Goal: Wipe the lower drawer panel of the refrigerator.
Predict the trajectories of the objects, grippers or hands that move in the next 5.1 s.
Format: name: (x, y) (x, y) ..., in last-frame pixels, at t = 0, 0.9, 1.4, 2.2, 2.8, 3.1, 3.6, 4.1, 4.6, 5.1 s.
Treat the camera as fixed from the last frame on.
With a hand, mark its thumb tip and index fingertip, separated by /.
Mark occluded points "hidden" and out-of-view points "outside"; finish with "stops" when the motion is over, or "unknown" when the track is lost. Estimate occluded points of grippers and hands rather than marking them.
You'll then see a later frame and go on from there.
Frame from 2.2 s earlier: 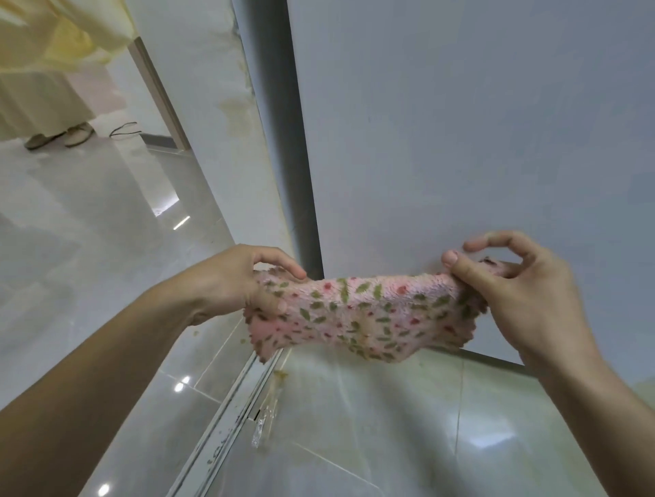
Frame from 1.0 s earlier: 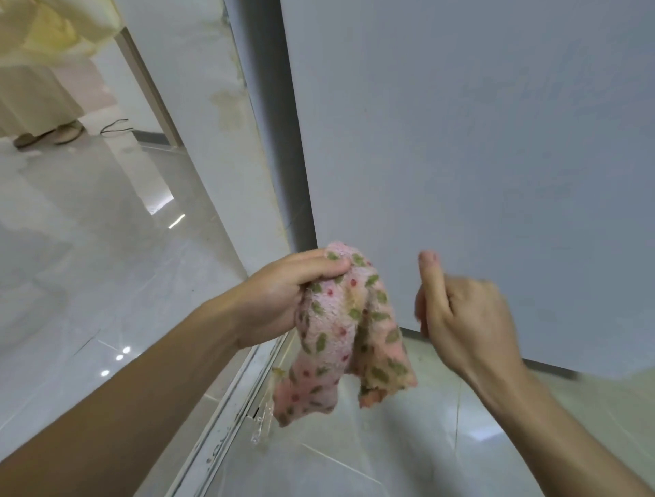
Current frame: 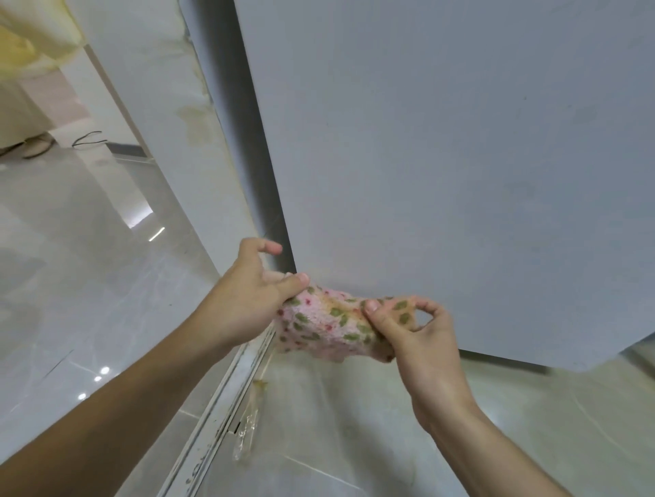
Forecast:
pink floral cleaning cloth: (338, 324) (361, 219) (339, 28) (453, 103) (393, 311) (485, 211) (473, 293) outside (556, 298) outside
left hand: (308, 271)/(286, 252) (316, 186)/(315, 175) (216, 112)/(194, 74) (277, 159)/(246, 98) (319, 202)/(299, 145) (345, 209)/(326, 149) (379, 204)/(356, 140) (419, 220)/(416, 148) (462, 239)/(479, 169) (427, 220)/(411, 150)
right hand: (362, 306)/(399, 297) (343, 231)/(338, 210) (255, 58)/outside (411, 116)/(437, 25) (405, 323)/(370, 313) (473, 225)/(471, 173) (461, 303)/(440, 278) outside (546, 313)/(542, 277) outside

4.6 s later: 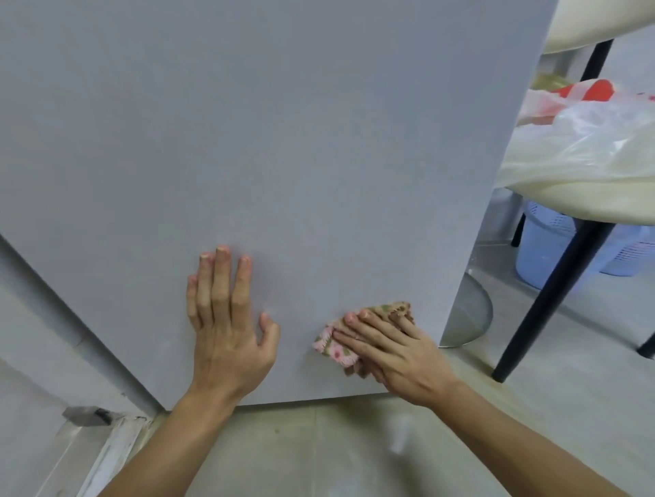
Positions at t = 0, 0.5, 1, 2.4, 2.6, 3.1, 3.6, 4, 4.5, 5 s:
pink floral cleaning cloth: (363, 336) (418, 115) (300, 322) (139, 354) (203, 393) (227, 197) (309, 348) (348, 219) (441, 234) (414, 372)
left hand: (260, 309)/(237, 254) (219, 300)/(167, 249) (186, 318)/(115, 270) (38, 378)/(18, 314) (62, 375)/(40, 316) (136, 349)/(74, 306) (166, 355)/(128, 305) (229, 332)/(197, 284) (277, 329)/(242, 278) (274, 323)/(240, 278)
right hand: (367, 349)/(342, 323) (398, 123)/(460, 76) (312, 326)/(275, 295) (159, 370)/(97, 363) (232, 416)/(196, 414) (206, 202)/(242, 158) (338, 354)/(289, 330) (333, 240)/(343, 184) (438, 241)/(469, 181) (417, 366)/(422, 341)

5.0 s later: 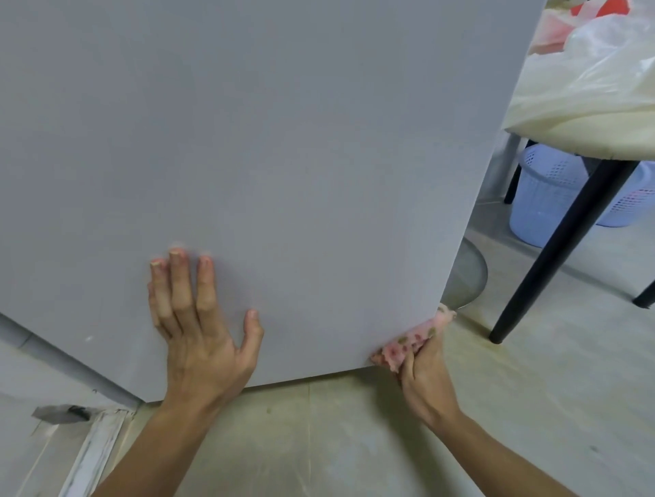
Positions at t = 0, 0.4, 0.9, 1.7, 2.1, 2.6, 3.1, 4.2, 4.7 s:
pink floral cleaning cloth: (409, 342) (444, 172) (362, 279) (289, 182) (161, 219) outside (172, 300) (34, 365) (119, 428)
left hand: (247, 303)/(198, 254) (249, 303)/(198, 255) (227, 314)/(179, 258) (98, 282)/(14, 216) (63, 264)/outside (68, 255)/outside outside outside (82, 336)/(96, 364)
right hand: (412, 336)/(417, 310) (439, 176)/(490, 144) (331, 285)/(374, 241) (252, 203)/(261, 115) (165, 248)/(69, 193) outside (181, 314)/(121, 304) (24, 344)/(35, 335) (111, 309)/(164, 341)

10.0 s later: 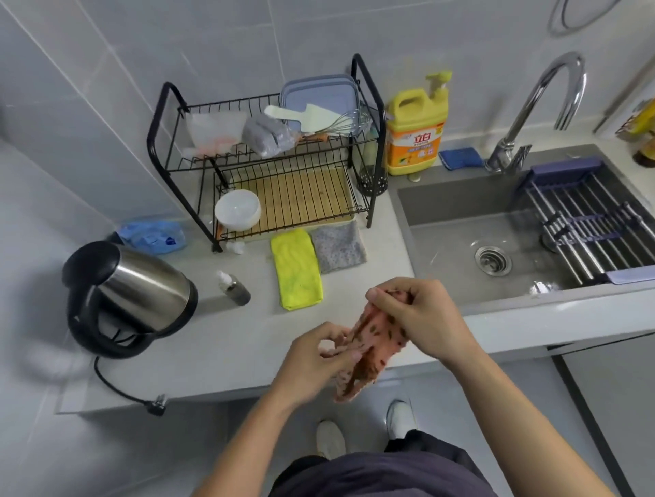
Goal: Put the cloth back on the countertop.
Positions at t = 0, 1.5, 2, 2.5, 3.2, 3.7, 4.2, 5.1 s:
pink floral cleaning cloth: (370, 343) (348, 327) (347, 321) (345, 324) (354, 304) (356, 306) (355, 299) (360, 311)
left hand: (357, 353)/(348, 349) (276, 361)/(294, 360) (286, 295)/(300, 273) (282, 294)/(287, 294) (301, 304)/(304, 303) (302, 308)/(303, 301) (292, 285)/(297, 284) (309, 343)/(299, 354)
right hand: (370, 290)/(371, 303) (415, 346)/(414, 344) (381, 286)/(373, 272) (385, 300)/(402, 295) (404, 287)/(401, 284) (405, 288)/(406, 285) (411, 267)/(409, 267) (411, 315)/(425, 320)

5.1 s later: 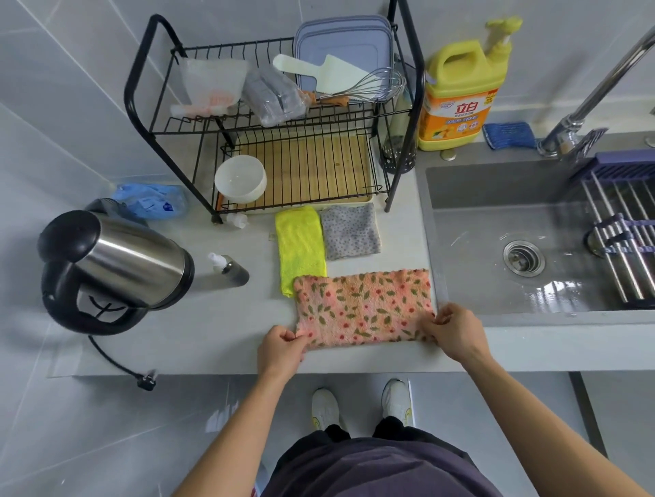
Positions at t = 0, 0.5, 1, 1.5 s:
pink floral cleaning cloth: (364, 307) (348, 317) (333, 316) (337, 318)
left hand: (306, 335)/(294, 345) (324, 319)/(336, 316) (310, 337)/(311, 324) (313, 340)/(305, 330)
right hand: (421, 319)/(436, 327) (377, 318)/(378, 307) (343, 353)/(350, 331) (363, 337)/(373, 328)

